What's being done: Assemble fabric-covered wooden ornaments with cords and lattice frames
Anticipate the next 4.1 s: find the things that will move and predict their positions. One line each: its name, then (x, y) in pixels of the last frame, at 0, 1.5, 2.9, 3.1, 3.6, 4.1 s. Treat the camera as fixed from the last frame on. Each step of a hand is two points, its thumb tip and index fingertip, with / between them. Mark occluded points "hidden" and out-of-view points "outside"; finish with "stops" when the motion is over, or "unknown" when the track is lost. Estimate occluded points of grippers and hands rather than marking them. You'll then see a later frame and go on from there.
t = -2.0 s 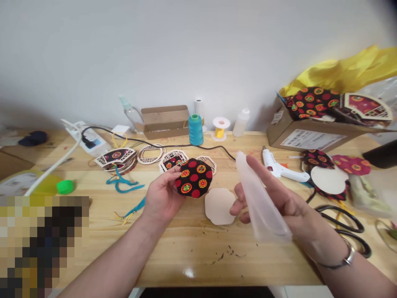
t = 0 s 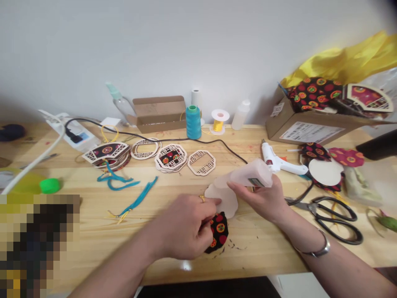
translucent glue squeeze bottle: (249, 175) (244, 176) (263, 169) (260, 172) (262, 175) (261, 186)
right hand: (231, 185)/(237, 185) (230, 185)/(236, 187) (246, 179)/(254, 181) (246, 182)/(251, 184) (248, 189)/(252, 189) (249, 204)/(251, 200)

